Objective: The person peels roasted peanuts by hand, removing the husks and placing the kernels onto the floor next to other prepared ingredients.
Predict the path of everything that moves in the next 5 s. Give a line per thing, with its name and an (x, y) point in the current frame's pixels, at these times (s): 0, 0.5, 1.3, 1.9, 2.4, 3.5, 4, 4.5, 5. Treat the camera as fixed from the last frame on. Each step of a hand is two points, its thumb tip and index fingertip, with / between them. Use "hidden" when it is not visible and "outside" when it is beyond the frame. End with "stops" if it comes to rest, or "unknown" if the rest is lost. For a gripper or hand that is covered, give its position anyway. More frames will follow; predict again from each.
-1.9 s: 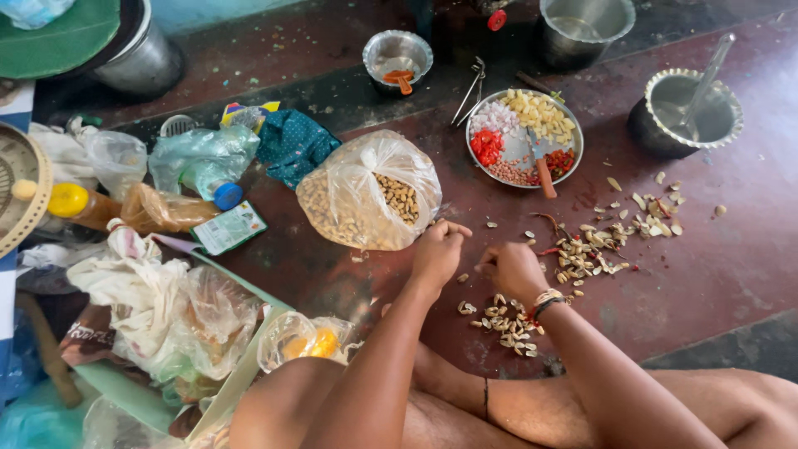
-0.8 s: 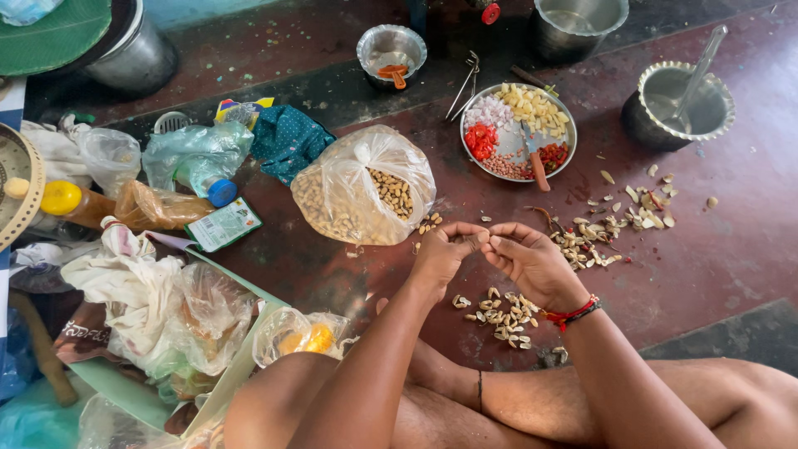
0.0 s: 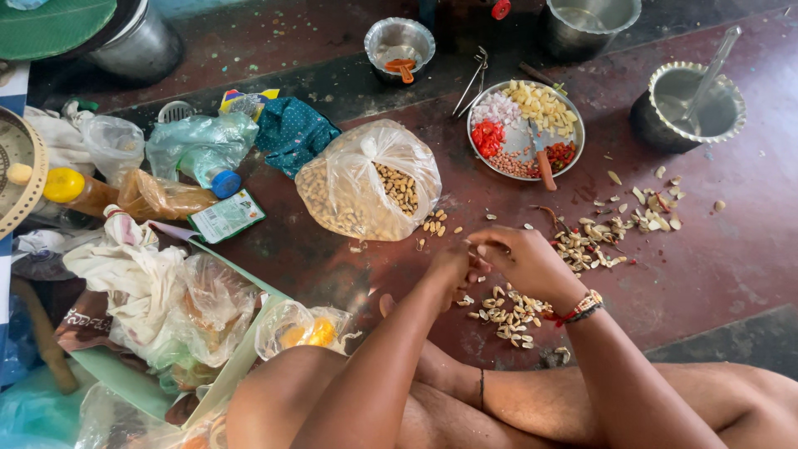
peanut pod: hidden (433, 225) (487, 246) (489, 235) (492, 243) hidden hidden hidden hidden
peanut pod: hidden hidden hidden hidden hidden hidden (502, 251) (495, 244) (488, 236)
left hand: (466, 246)/(481, 269) (412, 194)/(416, 217) (462, 226)/(461, 234) (488, 238)/(486, 237) (492, 243)/(487, 240) (444, 218)/(440, 245) (462, 217)/(458, 248) (479, 226)/(476, 258) (488, 238)/(477, 234)
right hand: (486, 252)/(477, 240) (438, 233)/(443, 227) (492, 246)/(483, 245) (504, 231)/(495, 233) (500, 241)/(485, 239) (460, 243)/(453, 236) (506, 253)/(504, 247) (512, 260)/(512, 257) (495, 233)/(486, 231)

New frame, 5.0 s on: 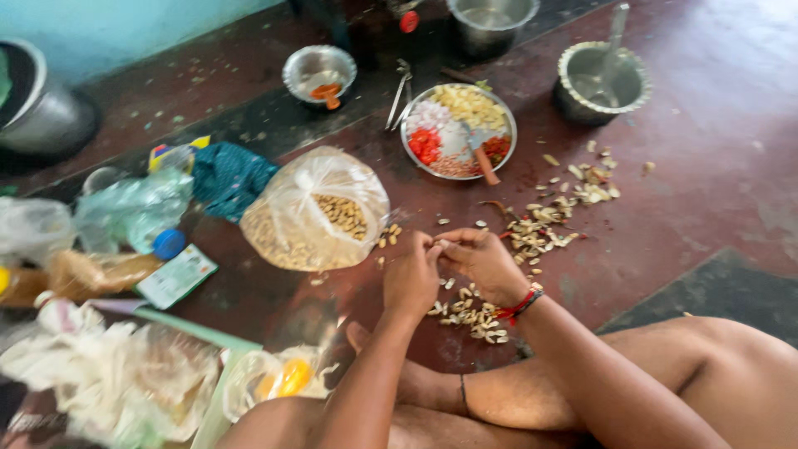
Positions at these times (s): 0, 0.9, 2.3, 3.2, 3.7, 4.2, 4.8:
peanut pod: hidden hidden hidden (441, 254) (453, 245) (449, 239) (443, 229)
left hand: (438, 247)/(428, 245) (438, 243)/(431, 244) (348, 216)/(356, 244) (377, 228)/(393, 235) (429, 242)/(427, 244) (444, 243)/(434, 238) (438, 234)/(436, 232)
right hand: (444, 241)/(436, 241) (442, 248)/(435, 246) (412, 232)/(411, 228) (450, 250)/(443, 254) (454, 248)/(447, 239) (457, 239)/(445, 235) (461, 234)/(449, 230)

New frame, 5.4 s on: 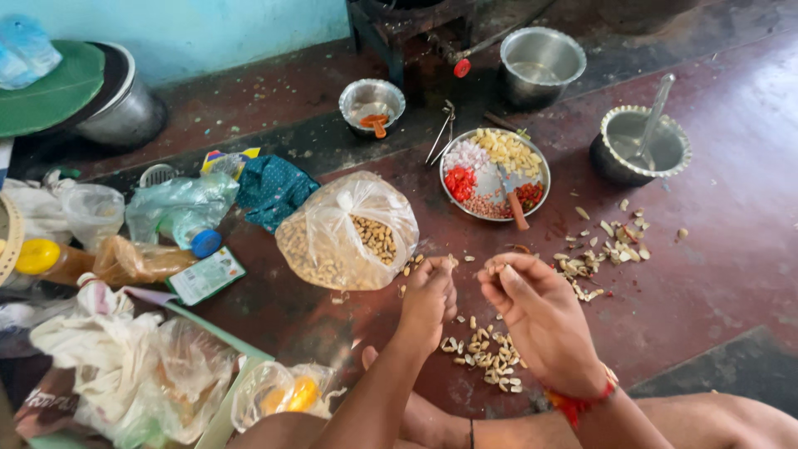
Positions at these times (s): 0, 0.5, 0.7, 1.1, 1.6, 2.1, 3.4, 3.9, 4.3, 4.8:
peanut pod: (497, 267) (496, 302) hidden hidden hidden hidden hidden hidden hidden hidden
peanut pod: hidden hidden hidden (411, 251) (468, 267) (471, 264) (461, 268) (461, 278) (466, 299) hidden
left hand: (446, 265)/(450, 268) (456, 283)/(454, 300) (398, 234)/(404, 266) (389, 225)/(395, 258) (398, 230)/(402, 266) (463, 264)/(463, 264) (459, 262)/(459, 263) (461, 272)/(458, 273) (464, 291)/(462, 301) (419, 250)/(419, 277)
right hand: (513, 275)/(500, 264) (499, 302)/(497, 293) (443, 264)/(438, 258) (421, 253)/(420, 245) (468, 266)/(472, 268) (478, 265)/(470, 262) (471, 269)/(460, 265) (468, 277)/(457, 279) (479, 287)/(471, 291) (450, 250)/(447, 242)

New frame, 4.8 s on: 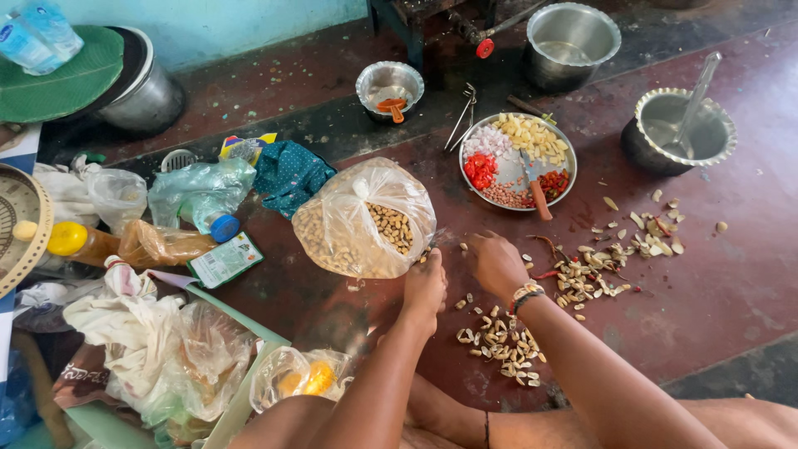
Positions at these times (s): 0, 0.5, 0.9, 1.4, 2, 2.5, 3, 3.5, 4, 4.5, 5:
peanut pod: (464, 247) (473, 275) (485, 295) (494, 273) (485, 273) (485, 272) hidden hidden hidden hidden hidden
peanut pod: hidden hidden hidden hidden hidden hidden hidden hidden (474, 282) (491, 287) (506, 276)
left hand: (437, 250)/(437, 278) (446, 264)/(460, 275) (453, 267)/(461, 283) (479, 276)/(477, 273) (483, 275)/(477, 272) (478, 264)/(478, 266) (411, 233)/(423, 245) (385, 218)/(400, 251) (402, 228)/(419, 259) (449, 253)/(450, 260) (484, 277)/(482, 270)
right hand: (469, 251)/(467, 243) (476, 277)/(477, 271) (488, 296)/(490, 298) (497, 273)/(490, 271) (497, 272)/(487, 270) (497, 272)/(490, 268) (496, 286)/(491, 279) (434, 264)/(436, 256) (474, 282)/(479, 284) (482, 285)/(489, 284) (510, 287)/(506, 274)

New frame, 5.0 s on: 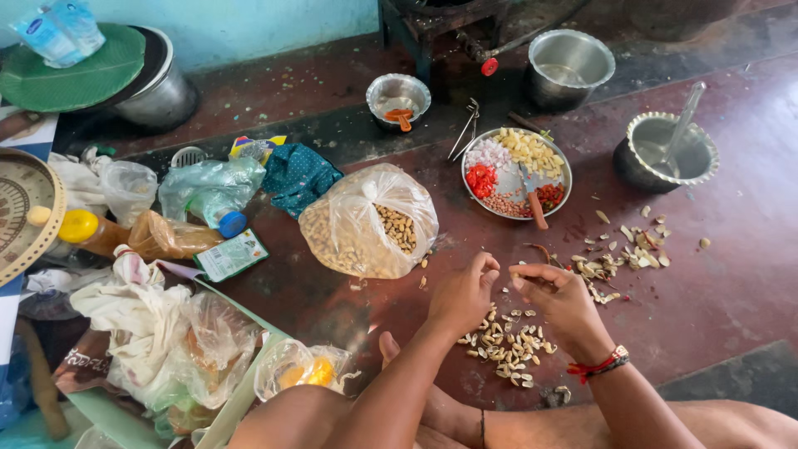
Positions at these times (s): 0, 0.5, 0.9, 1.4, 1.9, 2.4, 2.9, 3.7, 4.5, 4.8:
peanut pod: (514, 273) (512, 276) (516, 273) (511, 278) (505, 289) (502, 301) (500, 305) hidden hidden hidden
left hand: (494, 272)/(492, 266) (510, 281)/(503, 271) (512, 273)/(507, 273) (508, 276)/(503, 276) (504, 281)/(496, 281) (497, 294)/(491, 296) (491, 285)/(493, 318) (381, 214)/(387, 241) (430, 236)/(442, 258) (470, 262)/(471, 263)
right hand: (517, 283)/(513, 272) (520, 278)/(513, 276) (528, 275)/(519, 272) (523, 279)/(507, 278) (514, 284)/(498, 283) (516, 301)/(509, 299) (511, 301)/(504, 299) (416, 259)/(419, 245) (486, 283)/(487, 284) (496, 270)/(491, 270)

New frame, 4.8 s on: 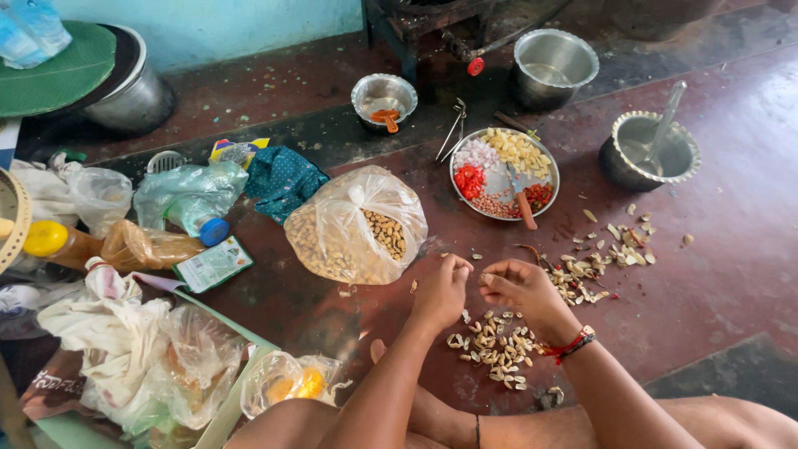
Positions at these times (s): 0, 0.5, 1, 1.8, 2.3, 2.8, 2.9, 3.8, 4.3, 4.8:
peanut pod: hidden hidden hidden (464, 271) (470, 277) (470, 292) (470, 282) (462, 278) (462, 270) (464, 268)
left hand: (465, 269)/(465, 270) (484, 275)/(480, 277) (472, 282)/(466, 281) (458, 272)/(457, 302) (441, 257)/(441, 285) (448, 267)/(453, 279) (449, 270)/(451, 277) (464, 281)/(456, 274) (458, 277)/(452, 276) (459, 270)/(452, 270)
right hand: (491, 277)/(487, 277) (498, 277)/(492, 277) (497, 293)/(488, 291) (496, 299)/(478, 284) (471, 279)/(469, 271) (475, 282)/(473, 279) (477, 281)/(474, 280) (472, 278)/(466, 274) (475, 271)/(465, 270) (475, 268)/(465, 267)

